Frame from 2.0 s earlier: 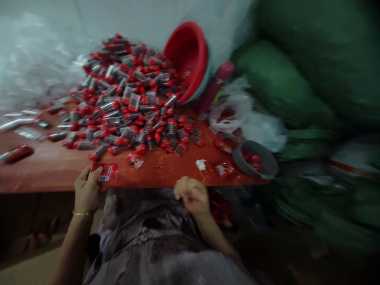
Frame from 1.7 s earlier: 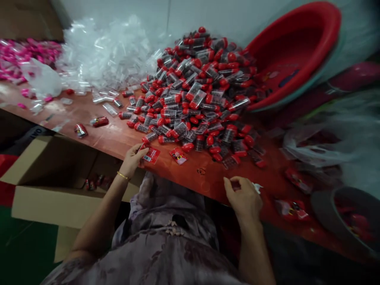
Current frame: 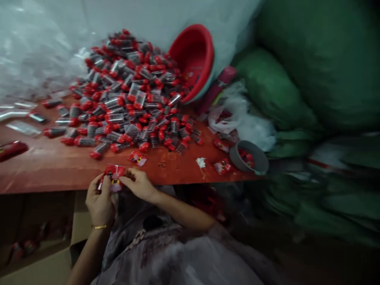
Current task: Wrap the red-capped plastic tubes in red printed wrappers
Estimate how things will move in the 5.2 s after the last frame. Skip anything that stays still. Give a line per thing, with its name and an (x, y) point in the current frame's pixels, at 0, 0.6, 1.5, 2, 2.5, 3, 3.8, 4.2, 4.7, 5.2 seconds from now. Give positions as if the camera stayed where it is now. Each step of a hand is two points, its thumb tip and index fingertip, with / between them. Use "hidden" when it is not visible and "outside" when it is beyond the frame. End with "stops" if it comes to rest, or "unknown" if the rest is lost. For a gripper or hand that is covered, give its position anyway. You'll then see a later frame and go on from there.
stack of red printed wrappers: (114, 177) (106, 170) (116, 166) (119, 166) stops
red printed wrapper: (137, 159) (132, 159) (123, 160) (122, 161) (122, 160) (126, 159) (125, 157) (136, 168) (146, 168) (157, 171)
red-capped plastic tube: hidden hidden hidden hidden hidden hidden hidden (183, 147) (185, 147) (173, 167)
left hand: (108, 176)/(107, 174) (111, 168)/(109, 169) (120, 169)/(105, 164) (115, 162)/(116, 165) (117, 158)/(111, 167) (120, 162)/(112, 166) (129, 160)/(130, 158) (141, 162)/(139, 164) (148, 162)/(147, 167) (161, 164)/(158, 169)
right hand: (121, 177)/(120, 174) (127, 160)/(128, 157) (126, 161)/(128, 157) (121, 163)/(124, 157) (126, 158)/(130, 162) (132, 154)/(134, 159) (134, 155)/(132, 160) (185, 147)/(186, 150) (184, 151)/(187, 148) (172, 174)/(172, 169)

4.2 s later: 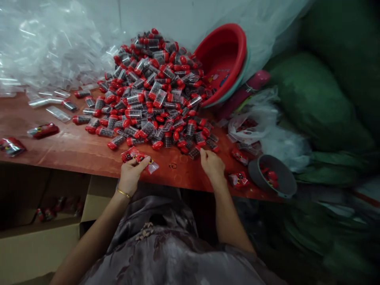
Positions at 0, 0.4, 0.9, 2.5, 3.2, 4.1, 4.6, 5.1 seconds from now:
red printed wrapper: (147, 163) (157, 167) (169, 171) (168, 169) (166, 163) (160, 161) (159, 163) (73, 154)
red-capped plastic tube: (195, 150) (197, 151) (184, 169) (177, 177) (171, 169) (169, 170) (164, 168) (73, 154)
left hand: (153, 158)/(149, 160) (159, 160)/(158, 164) (172, 163)/(168, 169) (166, 161)/(163, 168) (173, 166)/(171, 170) (169, 165)/(173, 170) (167, 165)/(169, 171) (77, 152)/(94, 150)
right hand: (198, 151)/(198, 154) (196, 154)/(200, 152) (182, 175)/(182, 170) (182, 177)/(176, 172) (177, 172)/(175, 165) (173, 175)/(170, 179) (166, 174)/(164, 174) (179, 152)/(184, 143)

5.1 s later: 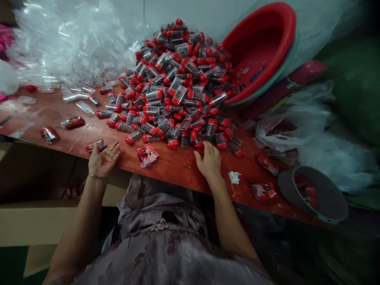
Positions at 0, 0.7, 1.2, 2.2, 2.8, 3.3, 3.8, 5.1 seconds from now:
red printed wrapper: (95, 146) (68, 141) stops
red-capped plastic tube: (95, 146) (68, 141) stops
red printed wrapper: hidden hidden (149, 154) (165, 152) (166, 155) (173, 161) (171, 160) (169, 157)
red-capped plastic tube: hidden hidden (171, 157) (185, 157) (183, 168) (191, 168) (189, 173) (179, 167)
left hand: (99, 144)/(113, 144) (129, 134)/(128, 130) (157, 155)/(154, 146) unknown
right hand: (196, 152)/(201, 143) (184, 160)/(182, 153) (168, 159)/(170, 155) (172, 156)/(177, 155) (181, 174)/(179, 162) (181, 167)/(182, 166) (190, 178)/(187, 168) (179, 171)/(180, 171)

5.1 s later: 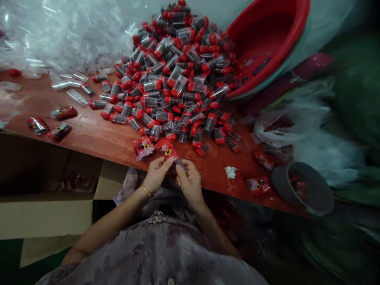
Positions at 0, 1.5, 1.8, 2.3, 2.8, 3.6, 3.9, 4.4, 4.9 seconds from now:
red printed wrapper: (168, 150) (167, 148) (160, 150) (145, 146) (72, 134) stops
red-capped plastic tube: (178, 162) (176, 159) (169, 160) (147, 151) (72, 134) stops
red printed wrapper: hidden hidden hidden hidden (146, 144) (158, 144) (163, 146) (165, 146) (172, 157)
red-capped plastic tube: hidden hidden hidden hidden (166, 153) (181, 153) (181, 155) (183, 166) (180, 167)
left hand: (174, 158)/(175, 159) (174, 159)/(176, 164) (171, 151)/(173, 156) (143, 150)/(148, 153) (150, 150)/(146, 141) (160, 148)/(156, 136) (168, 148)/(164, 153) (166, 145)/(163, 153) (173, 152)/(169, 158)
right hand: (177, 165)/(178, 165) (174, 161)/(174, 160) (170, 167)/(169, 163) (156, 156)/(159, 158) (169, 151)/(160, 147) (166, 148)/(164, 150) (167, 152)/(167, 157) (180, 174)/(177, 156) (176, 173)/(181, 150)

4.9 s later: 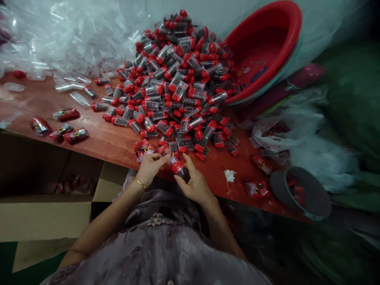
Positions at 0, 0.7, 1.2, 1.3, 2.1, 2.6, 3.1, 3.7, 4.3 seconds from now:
red printed wrapper: (173, 160) (171, 156) (171, 153) (168, 153) (146, 149) (84, 138) stops
red-capped plastic tube: (180, 169) (179, 167) (177, 162) (175, 162) (148, 154) (84, 138) stops
red printed wrapper: hidden hidden hidden hidden hidden hidden (145, 146) (157, 143) (155, 157)
red-capped plastic tube: hidden hidden hidden hidden (173, 146) (173, 153) (174, 154) (175, 154) (177, 161)
left hand: (174, 155)/(170, 160) (180, 167)/(177, 166) (179, 161)/(177, 162) (177, 161)/(175, 160) (149, 154)/(148, 162) (150, 151)/(146, 145) (148, 147)/(147, 143) (160, 152)/(156, 141) (158, 156)/(157, 156)
right hand: (177, 176)/(182, 153) (176, 172)/(182, 149) (171, 168)/(179, 147) (171, 170)/(177, 151) (147, 160)/(157, 162) (171, 161)/(173, 152) (172, 160)/(173, 153) (166, 149)/(162, 154) (169, 160)/(162, 166)

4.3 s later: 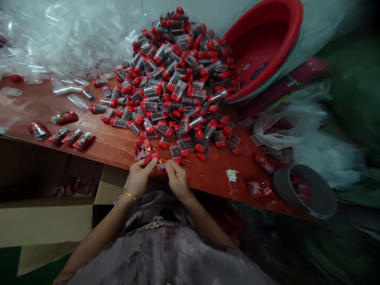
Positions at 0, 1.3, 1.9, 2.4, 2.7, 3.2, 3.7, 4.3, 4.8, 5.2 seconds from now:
red printed wrapper: (154, 158) (163, 166) (159, 154) (158, 156) (154, 157) (150, 159) (86, 148) (90, 147) stops
red-capped plastic tube: (177, 162) (175, 173) (168, 166) (165, 163) (161, 165) (153, 163) (86, 148) (90, 147) stops
red printed wrapper: hidden hidden hidden hidden hidden hidden hidden (144, 147) (157, 155) (159, 155)
left hand: (158, 158)/(156, 158) (164, 155)/(163, 160) (169, 164)/(166, 162) (168, 161)/(168, 172) (167, 159)/(170, 161) (162, 162)/(171, 166) (106, 134)/(112, 135) (146, 148)/(147, 144) (164, 156)/(163, 154) (163, 156)/(158, 157)
right hand: (169, 162)/(163, 168) (180, 175)/(177, 179) (175, 169)/(171, 174) (170, 166)/(167, 173) (165, 167)/(162, 172) (155, 170)/(160, 176) (184, 159)/(178, 151) (176, 165)/(176, 157) (164, 158)/(162, 167) (176, 159)/(180, 152)

